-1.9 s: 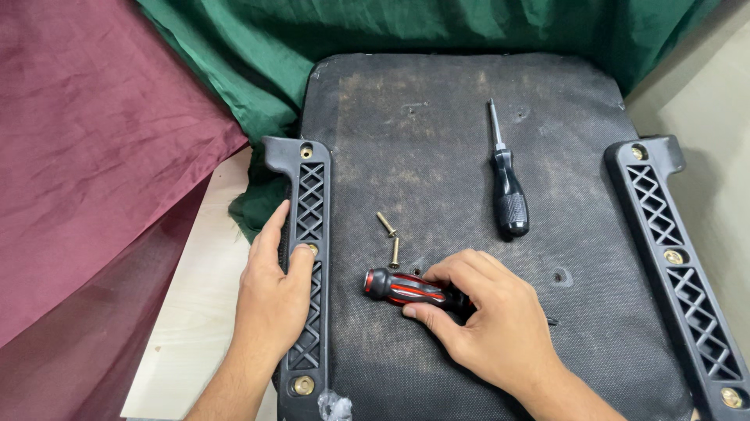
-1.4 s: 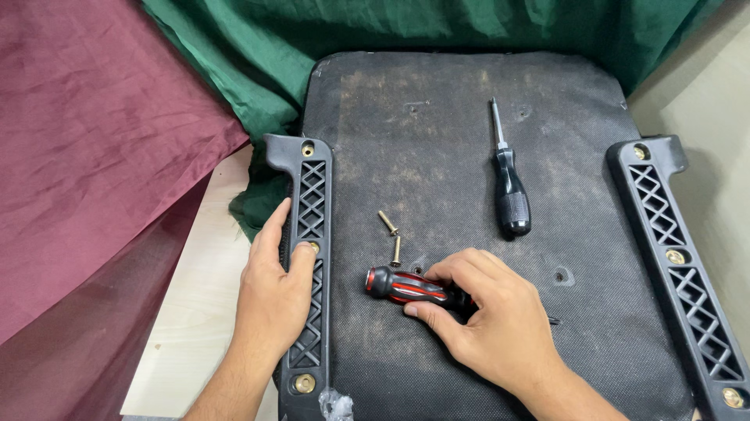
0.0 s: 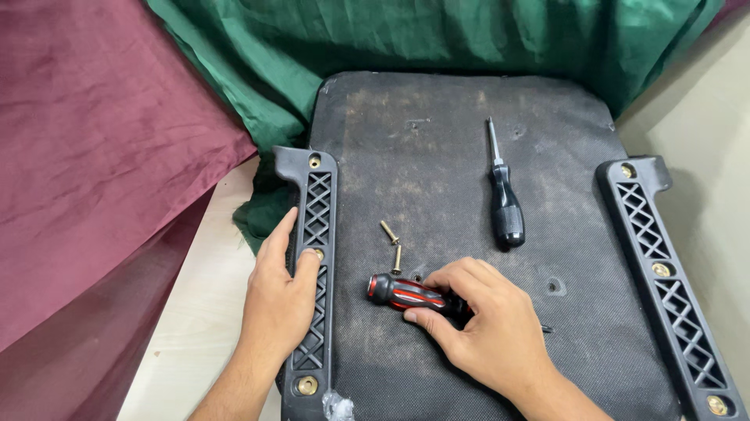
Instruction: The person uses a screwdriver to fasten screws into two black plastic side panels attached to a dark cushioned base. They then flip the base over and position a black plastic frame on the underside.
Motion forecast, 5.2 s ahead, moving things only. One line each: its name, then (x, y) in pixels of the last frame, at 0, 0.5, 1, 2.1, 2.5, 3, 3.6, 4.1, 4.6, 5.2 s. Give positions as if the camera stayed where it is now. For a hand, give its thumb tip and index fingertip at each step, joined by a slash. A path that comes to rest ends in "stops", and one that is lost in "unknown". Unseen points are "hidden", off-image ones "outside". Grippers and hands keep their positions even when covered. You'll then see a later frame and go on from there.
long black-handled screwdriver: hidden hidden hidden hidden hidden hidden (611, 95) (612, 64) (557, 99) (331, 155)
red and black screwdriver: (445, 303) (443, 303) (442, 312) (438, 306) (437, 311) (445, 328) (455, 328) stops
right hand: (413, 316)/(432, 291) (408, 316)/(429, 285) (404, 328)/(426, 301) (401, 329)/(425, 298) (404, 335)/(422, 304) (416, 353)/(431, 320) (575, 159)/(614, 128) (583, 93)/(628, 60) (551, 79)/(562, 51) (358, 78)/(329, 135)

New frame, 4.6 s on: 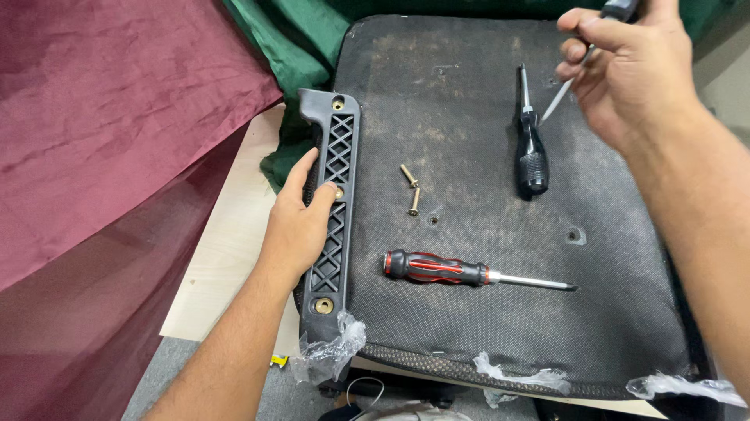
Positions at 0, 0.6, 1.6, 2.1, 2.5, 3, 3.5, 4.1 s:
long black-handled screwdriver: (598, 42) (347, 86) (279, 89) (286, 95) (311, 87) (269, 90) (292, 92) (299, 89)
left hand: (331, 187)/(313, 153) (311, 192)/(307, 162) (323, 189)/(323, 177) (322, 193)/(326, 183) (323, 192)/(325, 182) (326, 195)/(331, 186) (324, 195)/(327, 184) (324, 194)/(325, 185)
right hand: (594, 16)/outside outside/(345, 65) (249, 2)/(240, 32) outside/(258, 43) outside/(296, 49) (234, 4)/(255, 53) outside/(270, 36) outside/(291, 68)

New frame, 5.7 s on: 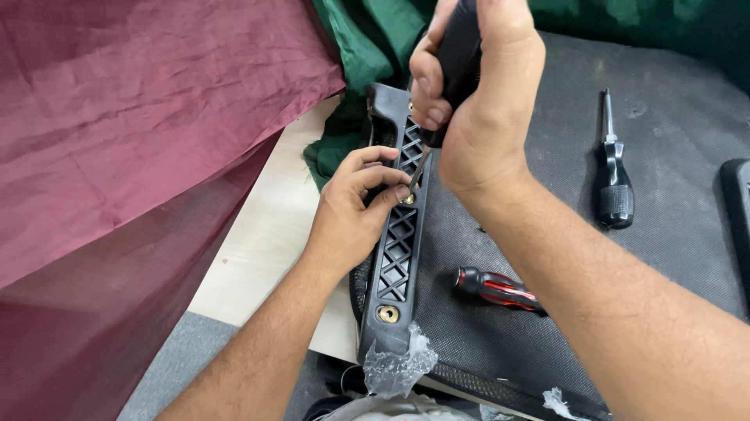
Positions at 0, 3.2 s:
left hand: (406, 192)/(406, 184) (386, 183)/(406, 193)

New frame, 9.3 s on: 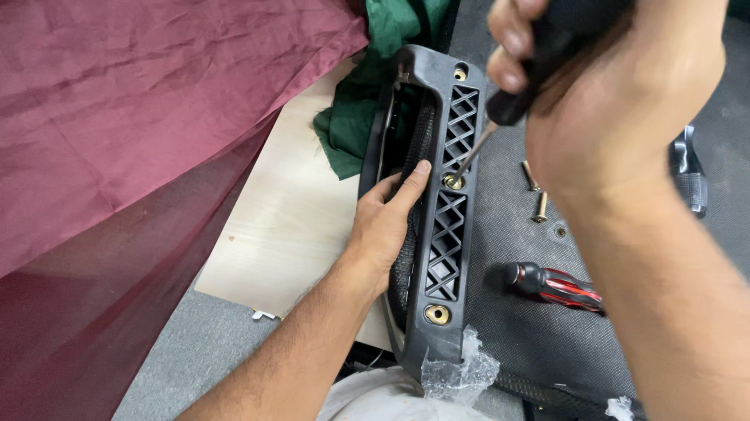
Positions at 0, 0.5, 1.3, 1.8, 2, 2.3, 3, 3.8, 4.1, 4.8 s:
long black-handled screwdriver: (534, 75) (560, 79) (554, 95) (543, 89) (547, 90) (546, 91) (522, 83) (521, 80) (525, 85) (545, 99)
right hand: outside/(585, 81) outside/(607, 78) (713, 61)/(592, 116) (680, 20)/(583, 83) (674, 8)/(581, 74) (667, 18)/(578, 78) outside/(547, 33) (563, 44)/(541, 84) outside/(546, 26) outside/(565, 35)

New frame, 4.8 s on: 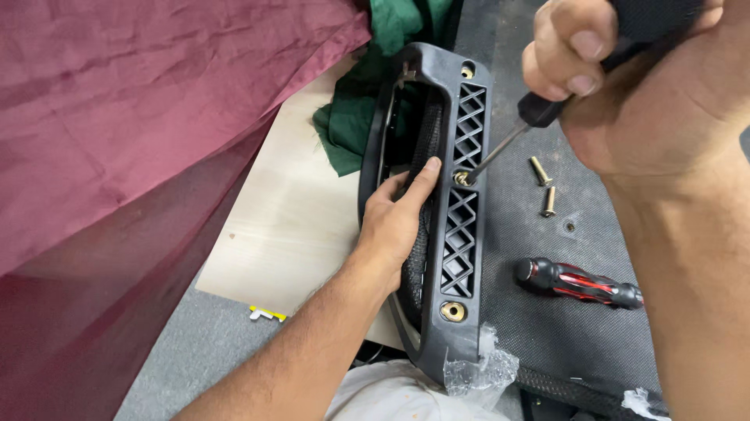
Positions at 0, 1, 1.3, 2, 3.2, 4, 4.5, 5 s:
long black-handled screwdriver: (555, 96) (565, 93) (573, 93) (561, 89) (547, 76) outside outside outside
left hand: (432, 163)/(433, 174) (439, 168)/(444, 182) (444, 167)/(446, 184) (441, 166)/(447, 185) (445, 165)/(448, 186) (442, 165)/(453, 180) (443, 167)/(452, 181) (491, 197)/(462, 200)
right hand: outside/(574, 29) (665, 32)/(595, 60) (657, 19)/(591, 50) outside/(571, 20) outside/(591, 21) outside unknown

